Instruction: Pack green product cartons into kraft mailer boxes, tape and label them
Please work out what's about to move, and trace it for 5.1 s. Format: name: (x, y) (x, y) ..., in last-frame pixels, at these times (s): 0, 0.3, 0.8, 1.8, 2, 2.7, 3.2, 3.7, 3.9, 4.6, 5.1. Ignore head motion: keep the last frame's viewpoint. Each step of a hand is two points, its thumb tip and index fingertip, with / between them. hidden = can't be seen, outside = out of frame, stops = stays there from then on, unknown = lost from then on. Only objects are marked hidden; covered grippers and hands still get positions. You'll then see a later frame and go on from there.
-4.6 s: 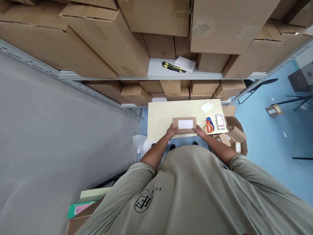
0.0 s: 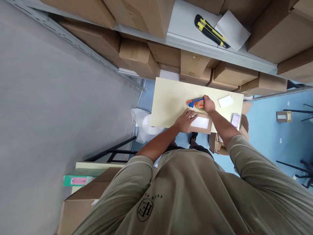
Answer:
kraft mailer box: (198, 122) (196, 121) (189, 117) (192, 111) (193, 112) (188, 112) (186, 113) (187, 114) (187, 115) stops
blue and orange tape dispenser: (197, 104) (206, 105) (220, 114) (210, 129) (212, 130) (216, 127) (215, 124) (215, 125) (216, 126) (211, 130) (207, 134)
left hand: (192, 133)/(199, 117) (188, 132)/(195, 117) (182, 127)/(186, 110) (198, 122)/(185, 108) (188, 128)/(197, 115) (182, 123)/(195, 123) (189, 131)/(197, 129) (191, 135)/(198, 131) (187, 134)/(195, 134) (185, 128)/(200, 121) (193, 129)/(202, 114)
right hand: (205, 102)/(202, 100) (212, 105)/(210, 101) (226, 117)/(224, 113) (214, 135)/(214, 130) (215, 135)/(216, 131) (219, 132)/(221, 128) (221, 130)/(220, 124) (221, 130)/(220, 125) (221, 130)/(221, 126) (214, 135)/(216, 131) (210, 140)/(211, 136)

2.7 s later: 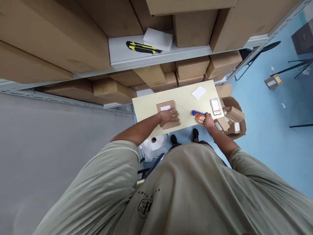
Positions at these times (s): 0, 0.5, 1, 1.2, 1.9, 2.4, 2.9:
blue and orange tape dispenser: (199, 116) (197, 115) (197, 115) (199, 115) (196, 121) (194, 127) (198, 123)
left hand: (166, 126)/(178, 121) (175, 131)/(182, 126) (176, 133)/(184, 127) (172, 134)/(182, 131) (169, 129)/(181, 118) (176, 127)/(179, 111) (178, 126)/(179, 109)
right hand: (204, 120)/(203, 115) (204, 118)/(202, 113) (204, 118)/(202, 114) (204, 118)/(204, 114) (200, 124)/(201, 120) (199, 131)/(199, 127) (204, 125)/(200, 119)

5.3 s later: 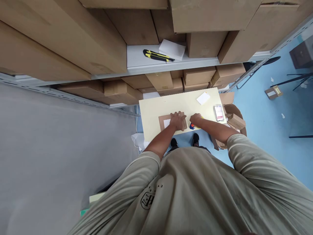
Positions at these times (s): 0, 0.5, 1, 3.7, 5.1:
kraft mailer box: (173, 122) (172, 122) (172, 122) (182, 118) (180, 120)
blue and orange tape dispenser: (193, 125) (198, 125) (206, 122) stops
right hand: (195, 126)/(193, 123) (203, 127)/(201, 122) (209, 122)/(208, 119) (197, 123)/(194, 102) (200, 113)/(200, 104)

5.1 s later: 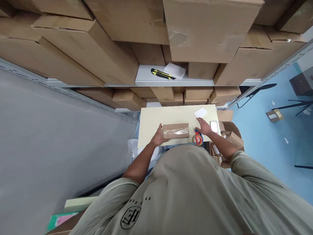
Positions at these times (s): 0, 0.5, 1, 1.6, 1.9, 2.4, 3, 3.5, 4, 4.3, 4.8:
folded stack of white labels: (201, 113) (201, 113) (198, 114) (169, 114) (167, 121) (178, 120) (187, 121) (187, 126) (187, 120) (185, 119) (183, 117)
right hand: (196, 127)/(196, 118) (204, 116)/(199, 109) (199, 121)/(201, 113) (170, 121)/(179, 114) (173, 119)/(171, 117) (181, 120)/(179, 115) (205, 123)/(205, 122) (212, 132)/(212, 129) (194, 118)/(187, 117) (188, 115)/(179, 116) (185, 121)/(183, 115)

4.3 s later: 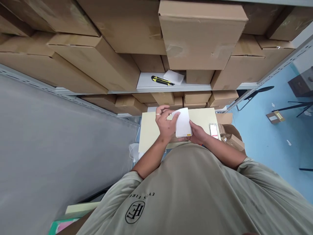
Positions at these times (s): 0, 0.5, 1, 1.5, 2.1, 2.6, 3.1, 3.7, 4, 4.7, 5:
folded stack of white labels: (182, 123) (181, 121) (198, 111) (202, 107) (195, 108) (194, 130) (196, 131) (202, 122) (197, 129) stops
single white label: hidden hidden hidden hidden hidden hidden (171, 130) (171, 122) (173, 120) (181, 127) (181, 128)
left hand: (179, 111)/(174, 114) (171, 110)/(175, 113) (177, 132)/(177, 133) (177, 123)/(175, 121) (192, 117)/(188, 117) (191, 129)/(184, 131) (184, 121)/(179, 124) (169, 113)/(167, 115) (172, 112)/(169, 114) (170, 111)/(171, 116) (170, 114)/(171, 119)
right hand: (185, 119)/(178, 120) (182, 125)/(181, 119) (197, 113)/(199, 109) (198, 109)/(201, 104) (198, 110)/(199, 103) (187, 126)/(191, 128) (190, 126)/(196, 128) (200, 116)/(203, 118) (184, 109)/(182, 108) (174, 117)/(184, 117) (174, 119)/(184, 119)

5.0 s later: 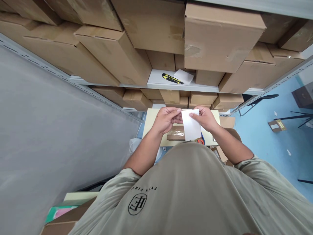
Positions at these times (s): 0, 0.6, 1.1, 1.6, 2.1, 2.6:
single white label: (191, 124) (193, 125) (193, 126) (204, 106) (202, 112) (197, 115)
left hand: (183, 109)/(182, 114) (185, 111)/(182, 116) (190, 119)/(183, 117) (191, 121)/(187, 115) (189, 116)/(185, 115) (184, 115)/(182, 115)
right hand: (187, 114)/(194, 116) (187, 116)/(195, 117) (190, 117)/(196, 119) (210, 101)/(210, 102) (210, 106)/(210, 108) (207, 115)/(213, 105)

